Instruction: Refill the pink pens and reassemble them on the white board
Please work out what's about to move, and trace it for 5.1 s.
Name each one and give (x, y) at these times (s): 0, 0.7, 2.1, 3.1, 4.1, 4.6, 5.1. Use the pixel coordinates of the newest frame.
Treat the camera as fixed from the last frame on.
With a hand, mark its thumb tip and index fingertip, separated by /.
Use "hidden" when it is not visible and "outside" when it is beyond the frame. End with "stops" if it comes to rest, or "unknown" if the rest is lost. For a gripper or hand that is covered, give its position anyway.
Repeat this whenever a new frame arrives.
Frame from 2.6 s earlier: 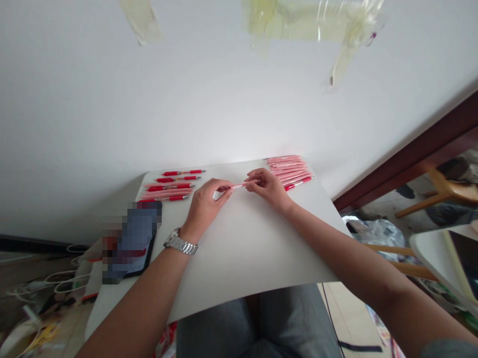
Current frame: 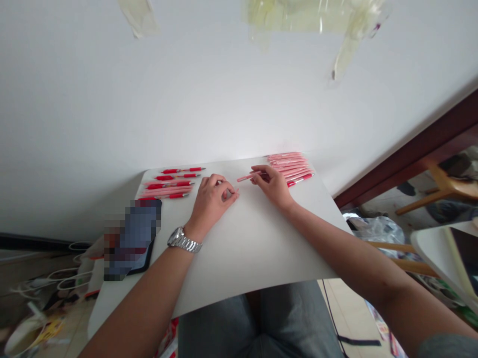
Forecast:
pink pen barrel: (247, 177) (247, 178) (245, 183) (246, 182) (245, 183) (243, 180) (238, 184)
left hand: (237, 193)/(234, 195) (235, 193)/(231, 193) (210, 178)/(212, 180) (210, 179)/(213, 181) (211, 179)/(214, 182) (212, 178)/(214, 181) (230, 186)/(230, 181)
right hand: (252, 174)/(251, 170) (251, 174)/(251, 172) (252, 184)/(249, 181) (251, 182)/(250, 180) (250, 184)/(248, 183) (250, 181)/(248, 182) (243, 187)/(240, 186)

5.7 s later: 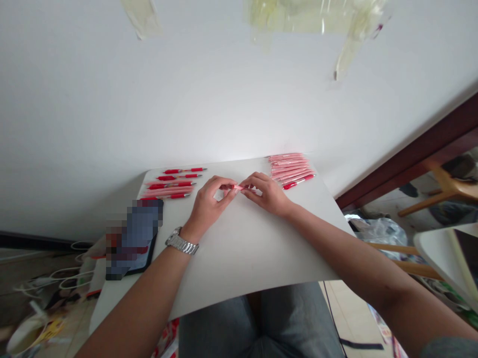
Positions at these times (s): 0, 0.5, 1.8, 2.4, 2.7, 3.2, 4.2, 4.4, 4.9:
small white pen click piece: (233, 188) (233, 188) (233, 188) (232, 187) (232, 187) (227, 180) (234, 183) (235, 183) hidden
left hand: (236, 189)/(236, 187) (219, 180)/(222, 180) (231, 189)/(231, 186) (234, 189)/(232, 189) (234, 189)/(232, 190) (224, 181)/(225, 180) (232, 186)/(233, 186) stops

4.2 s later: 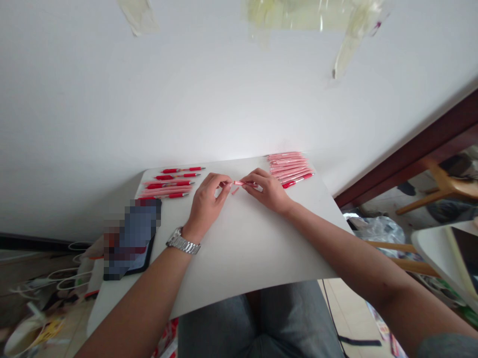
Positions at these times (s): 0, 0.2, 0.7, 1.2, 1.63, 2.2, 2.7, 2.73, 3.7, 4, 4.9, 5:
small pink pen plunger: (235, 190) (235, 190) (235, 190) (235, 190) (235, 190) (235, 190) (232, 183) (229, 182) (232, 181) (233, 182) hidden hidden
right hand: (245, 186)/(240, 184) (245, 186)/(240, 184) (245, 186)/(240, 185) (244, 184)/(241, 183) (249, 177)/(250, 176) (248, 177)/(250, 177) (248, 178)/(249, 177) (248, 178)/(248, 177) (246, 186)/(240, 183) (246, 187)/(240, 184) (245, 182)/(244, 180) (246, 179)/(246, 179)

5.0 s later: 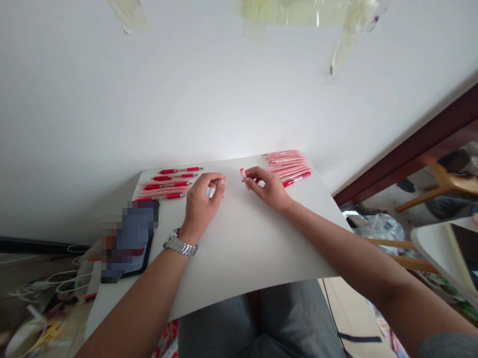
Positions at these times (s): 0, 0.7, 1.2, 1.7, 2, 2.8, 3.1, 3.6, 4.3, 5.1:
pink pen barrel: (244, 177) (247, 175) (246, 178) (247, 177) (248, 173) (246, 176) (244, 180) (244, 175) (251, 170) (247, 177)
white pen refill: (211, 192) (211, 192) (212, 187) (212, 187) (210, 187) (209, 185) (209, 179) stops
left hand: (223, 182)/(224, 179) (211, 184)/(212, 182) (213, 188)/(213, 185) (212, 190)/(212, 190) (211, 192)/(211, 190) (211, 178)/(210, 174) (210, 174)/(205, 173) stops
right hand: (244, 179)/(244, 179) (247, 177)/(250, 175) (246, 180)/(248, 175) (247, 179)/(248, 169) (251, 175)/(253, 166) (246, 181)/(247, 167) (244, 182)/(245, 179) (246, 181)/(246, 177) (253, 174)/(256, 163) (246, 181)/(248, 172)

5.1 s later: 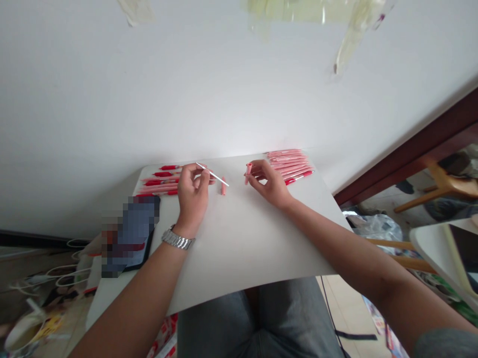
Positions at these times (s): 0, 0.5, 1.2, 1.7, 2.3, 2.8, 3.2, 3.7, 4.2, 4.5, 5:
pink pen barrel: (248, 174) (248, 174) (246, 174) (243, 176) (242, 178) (239, 182) (241, 182) (241, 180) (248, 172) (249, 175) (248, 176)
white pen refill: (212, 174) (212, 174) (214, 172) (213, 169) (225, 175) (224, 175) (226, 176) (224, 176) (209, 168) stops
left hand: (210, 170)/(205, 169) (211, 170)/(206, 169) (209, 170)/(204, 170) (207, 169)/(203, 170) (226, 176)/(222, 175) (226, 176)/(224, 177) (226, 177)/(225, 178) (227, 177)/(225, 178) (201, 167)/(199, 170) (203, 168)/(202, 171) (205, 168)/(204, 171)
right hand: (247, 178)/(249, 170) (247, 177)/(248, 170) (248, 177)/(244, 171) (247, 179)/(238, 174) (244, 182)/(235, 176) (242, 185)/(232, 180) (241, 185)/(234, 180) (241, 184)/(235, 179) (247, 175)/(247, 171) stops

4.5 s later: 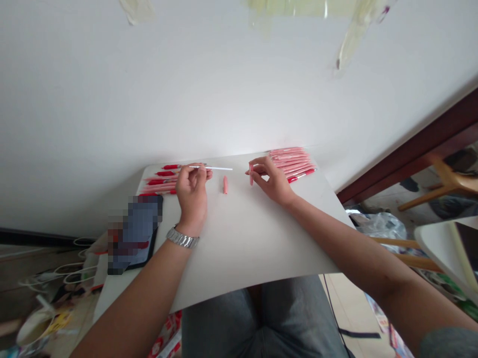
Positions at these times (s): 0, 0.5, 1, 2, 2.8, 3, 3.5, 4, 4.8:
pink pen barrel: (251, 174) (249, 175) (256, 165) (254, 174) (254, 171) (249, 171) (247, 176) (246, 177) (245, 180)
white pen refill: (211, 168) (213, 169) (214, 169) (214, 170) (215, 169) (215, 169) (218, 170) (226, 174) (231, 177)
left hand: (205, 167)/(203, 170) (207, 167)/(205, 170) (208, 168)/(207, 170) (209, 168)/(207, 170) (210, 168)/(207, 170) (210, 168)/(207, 169) (212, 169)/(210, 170) (224, 173)/(222, 174) (232, 178)/(230, 178)
right hand: (251, 173)/(252, 167) (249, 173)/(252, 170) (259, 166)/(261, 162) (251, 171)/(255, 167) (250, 171)/(256, 162) (248, 175)/(251, 171) (247, 179)/(245, 176) (246, 181)/(243, 178) (247, 183)/(242, 180)

